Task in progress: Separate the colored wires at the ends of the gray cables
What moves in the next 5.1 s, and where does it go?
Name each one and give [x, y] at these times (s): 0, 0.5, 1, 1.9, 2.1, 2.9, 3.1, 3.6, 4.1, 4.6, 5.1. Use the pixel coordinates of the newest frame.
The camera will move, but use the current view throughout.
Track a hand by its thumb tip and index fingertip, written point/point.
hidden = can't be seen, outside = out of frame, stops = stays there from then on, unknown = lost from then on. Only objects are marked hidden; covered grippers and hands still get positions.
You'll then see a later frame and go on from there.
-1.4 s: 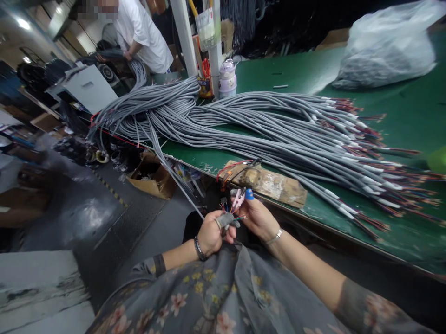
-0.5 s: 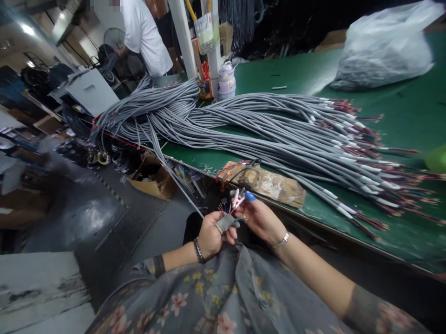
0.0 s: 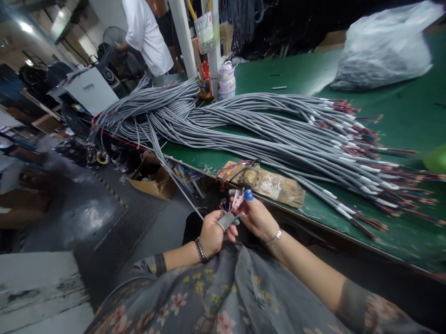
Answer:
left hand: [233, 211]/[233, 221] [234, 213]/[232, 223] [241, 223]/[235, 233] [244, 227]/[239, 237] [238, 220]/[235, 233] [235, 220]/[233, 232] [233, 218]/[232, 230] [232, 220]/[232, 230] [232, 212]/[235, 222] [236, 214]/[236, 224] [232, 216]/[234, 225]
right hand: [243, 188]/[232, 195] [249, 189]/[235, 200] [233, 220]/[234, 220] [233, 218]/[236, 221] [233, 216]/[237, 220] [228, 215]/[231, 220] [229, 214]/[232, 219] [237, 205]/[240, 212] [244, 189]/[231, 197] [241, 189]/[235, 197] [241, 193]/[235, 197]

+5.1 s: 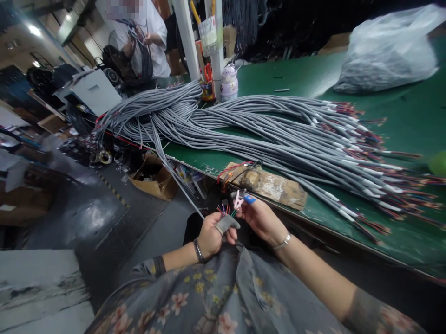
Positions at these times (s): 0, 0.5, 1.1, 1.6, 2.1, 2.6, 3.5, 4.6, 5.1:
gray cable with colored wires: [185, 192] [185, 191] [184, 192] [184, 192] [184, 191] [183, 192] [184, 192] [184, 190] [156, 175]
left hand: [233, 217]/[235, 226] [234, 212]/[236, 222] [233, 216]/[234, 225] [231, 212]/[234, 220] [234, 213]/[234, 221] [232, 217]/[233, 226] [236, 215]/[236, 224] [236, 214]/[235, 225] [231, 214]/[228, 210]
right hand: [242, 194]/[236, 198] [243, 189]/[233, 195] [247, 190]/[235, 196] [244, 193]/[235, 199] [245, 193]/[237, 196] [242, 212]/[239, 218] [243, 190]/[233, 198] [253, 189]/[240, 202] [277, 211]/[275, 222]

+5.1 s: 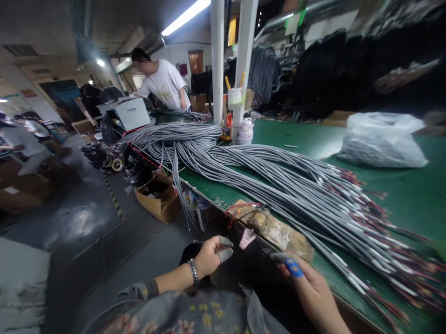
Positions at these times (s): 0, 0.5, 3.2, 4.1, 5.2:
bunch of gray cables: hidden hidden [219, 272] [247, 259] [198, 226]
left hand: [236, 252]/[232, 247] [222, 204]/[225, 201] [224, 273]/[222, 262] [256, 270]/[258, 263] [211, 241]/[217, 241]
right hand: [284, 260]/[282, 273] [299, 252]/[290, 250] [258, 284]/[255, 259] [290, 264]/[292, 252] [215, 232]/[206, 231]

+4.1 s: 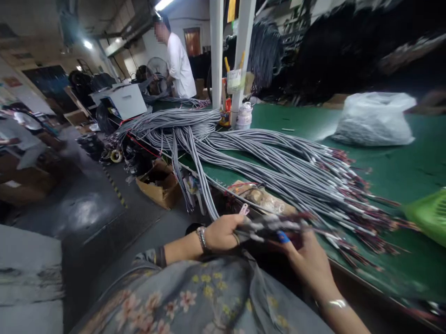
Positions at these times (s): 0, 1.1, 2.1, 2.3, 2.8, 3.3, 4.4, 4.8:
bunch of gray cables: [244, 229] [200, 203] [188, 201] [187, 201] [202, 209] [203, 204] [214, 218] [220, 224]
left hand: [252, 236]/[254, 231] [212, 214]/[217, 216] [178, 182]/[181, 183] [176, 182]/[180, 185] [211, 216]/[213, 225] [213, 210]/[215, 215] [233, 230]/[227, 238] [235, 243]/[230, 244]
right hand: [281, 230]/[284, 222] [216, 207]/[208, 206] [211, 224]/[211, 219] [209, 215]/[210, 212] [217, 225]/[215, 229] [226, 225]/[225, 232] [229, 226]/[232, 227] [232, 227]/[231, 231]

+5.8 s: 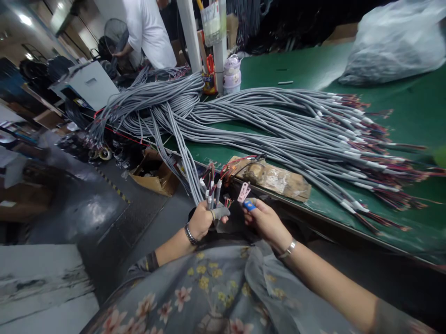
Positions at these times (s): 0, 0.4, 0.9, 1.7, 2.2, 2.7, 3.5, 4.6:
right hand: [241, 201]/[243, 208] [230, 208]/[233, 210] [231, 210]/[235, 215] [232, 209]/[235, 212] [232, 207]/[231, 209] [233, 207]/[233, 211] [236, 208]/[235, 209] [241, 200]/[244, 206]

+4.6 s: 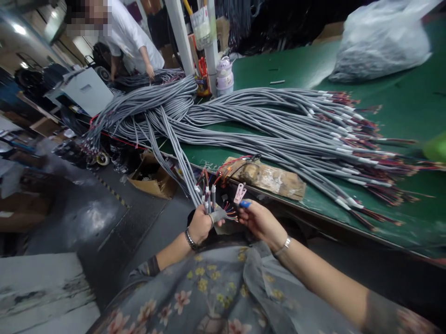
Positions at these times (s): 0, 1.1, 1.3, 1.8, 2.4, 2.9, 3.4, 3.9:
bunch of gray cables: [208, 204] [220, 200] [219, 201] [217, 200] stops
left hand: [229, 210]/[221, 219] [241, 211]/[230, 216] [239, 212]/[229, 218] [237, 212]/[228, 216] [239, 209]/[228, 213] [239, 213]/[228, 217] [241, 208]/[232, 217] [238, 205]/[229, 214]
right hand: [237, 201]/[241, 207] [244, 183]/[235, 196] [247, 181]/[236, 193] [245, 187]/[238, 194] [244, 186]/[232, 194] [247, 184]/[235, 194] [244, 186]/[238, 195] [242, 181]/[234, 189]

